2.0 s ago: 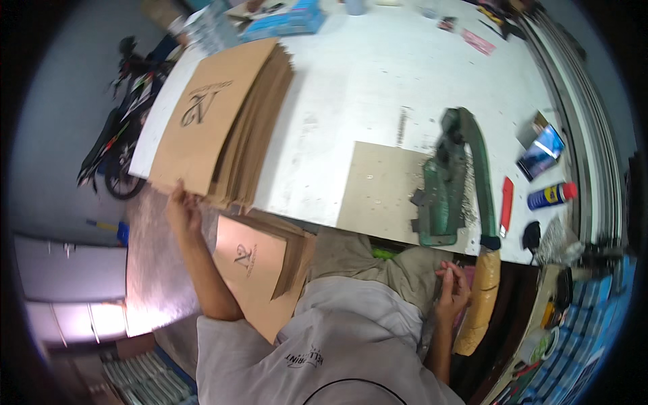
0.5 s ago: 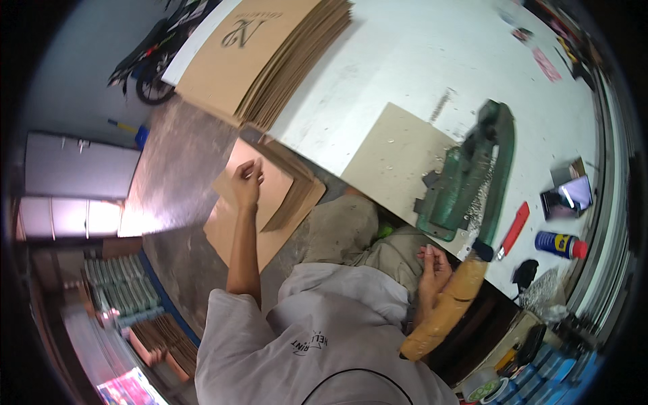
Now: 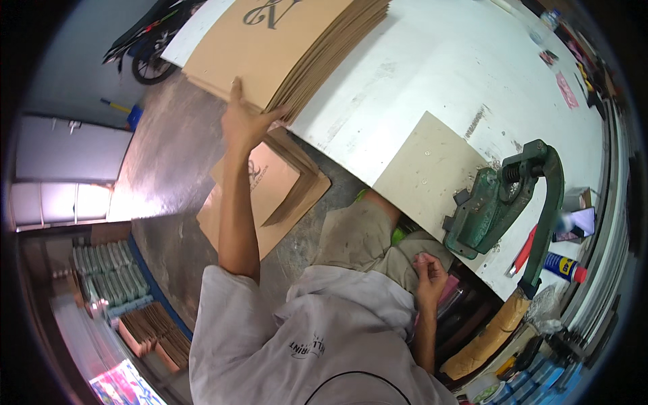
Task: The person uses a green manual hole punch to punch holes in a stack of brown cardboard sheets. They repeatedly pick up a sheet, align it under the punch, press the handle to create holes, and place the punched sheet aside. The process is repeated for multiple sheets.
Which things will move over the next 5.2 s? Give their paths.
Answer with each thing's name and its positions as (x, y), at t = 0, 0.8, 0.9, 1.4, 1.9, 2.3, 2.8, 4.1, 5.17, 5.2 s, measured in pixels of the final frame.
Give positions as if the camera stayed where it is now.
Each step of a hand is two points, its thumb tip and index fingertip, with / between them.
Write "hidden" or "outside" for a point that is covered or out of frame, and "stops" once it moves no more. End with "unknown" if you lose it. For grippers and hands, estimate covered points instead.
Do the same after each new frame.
thick stack of brown printed cardboard sheets: (278, 46) (298, 24) (296, 29) (304, 31) (312, 6) (312, 6) (298, 29) (302, 24) (256, 88) (256, 88)
left hand: (287, 110)/(233, 81) (213, 83)/(225, 78) (212, 86)/(229, 86) (196, 77)/(202, 79) (171, 98)/(167, 104) outside outside (212, 17)/(216, 24) (292, 198)/(269, 190) (297, 197)/(274, 186)
right hand: (421, 258)/(420, 256) outside outside outside outside/(411, 8) (399, 23)/(404, 27) (346, 79)/(361, 77) (236, 78)/(295, 69) (362, 238)/(376, 220) (360, 232)/(375, 211)

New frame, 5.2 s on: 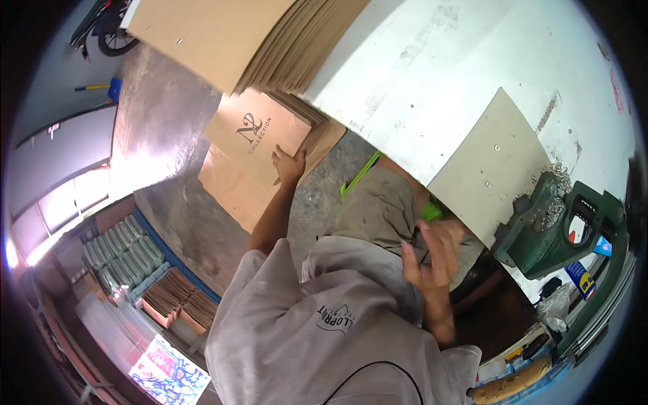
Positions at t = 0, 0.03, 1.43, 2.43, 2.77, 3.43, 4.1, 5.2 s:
thinner stack of brown printed cardboard sheets: (256, 134) (256, 134) (259, 125) (255, 127) (232, 134) (278, 317) outside hidden
left hand: (302, 151)/(275, 144) (308, 148)/(279, 138) (308, 128)/(299, 109) (298, 130)/(290, 113) (237, 144)/(221, 140) (201, 288)/(188, 255) outside/(99, 391) (36, 178)/(34, 133)
right hand: (405, 238)/(424, 220) (405, 235)/(427, 214) (397, 180)/(445, 148) (397, 182)/(443, 152) (400, 172)/(438, 151) (256, 264)/(222, 213) (332, 356)/(360, 321) (436, 257)/(481, 245)

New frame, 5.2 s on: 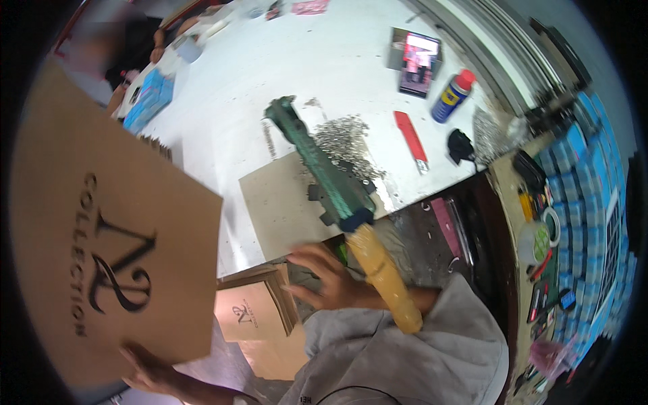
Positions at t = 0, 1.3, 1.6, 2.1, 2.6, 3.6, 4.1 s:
thinner stack of brown printed cardboard sheets: (116, 243) (244, 93) (245, 100) (261, 110) (239, 111) (252, 109) (252, 113)
left hand: (119, 344)/(111, 339) (187, 110)/(196, 110) (191, 115)/(200, 115) (208, 116)/(211, 125) (247, 151)/(223, 128) (209, 168)/(208, 168) (238, 180)/(203, 166)
right hand: (290, 286)/(292, 255) (319, 129)/(315, 118) (316, 125)/(306, 121) (350, 124)/(346, 116) (344, 142)/(342, 128) (362, 138)/(359, 118) (330, 112)/(328, 96)

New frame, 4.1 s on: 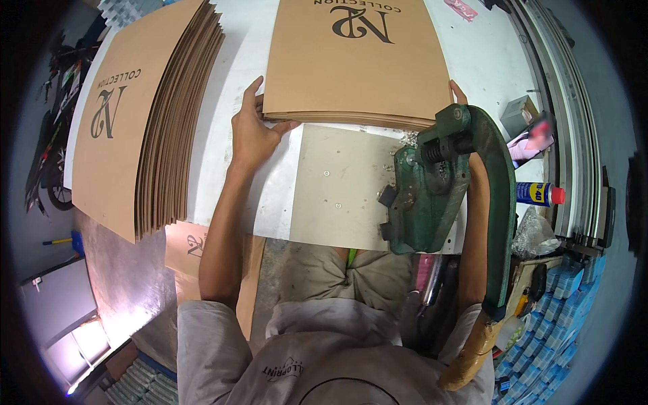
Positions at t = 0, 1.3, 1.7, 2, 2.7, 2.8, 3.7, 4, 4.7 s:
thinner stack of brown printed cardboard sheets: (356, 59) (353, 78) stops
single brown printed cardboard sheet: hidden hidden (380, 50) (372, 59) (361, 93) (360, 96) (360, 92) (362, 80) (365, 84)
left hand: (298, 121)/(264, 78) (307, 122)/(279, 76) (358, 118)/(362, 79) (353, 117)/(370, 101) (389, 156)/(401, 143) (398, 163)/(403, 148) (399, 169)/(400, 152) (391, 143)/(408, 127) (339, 140)/(374, 120)
right hand: (445, 126)/(447, 106) (445, 132)/(466, 109) (446, 195)/(462, 178) (447, 202)/(458, 187) (442, 162)/(436, 156) (443, 163)/(435, 160) (424, 293)/(421, 272) (467, 189)/(467, 180) (429, 163)/(428, 152)

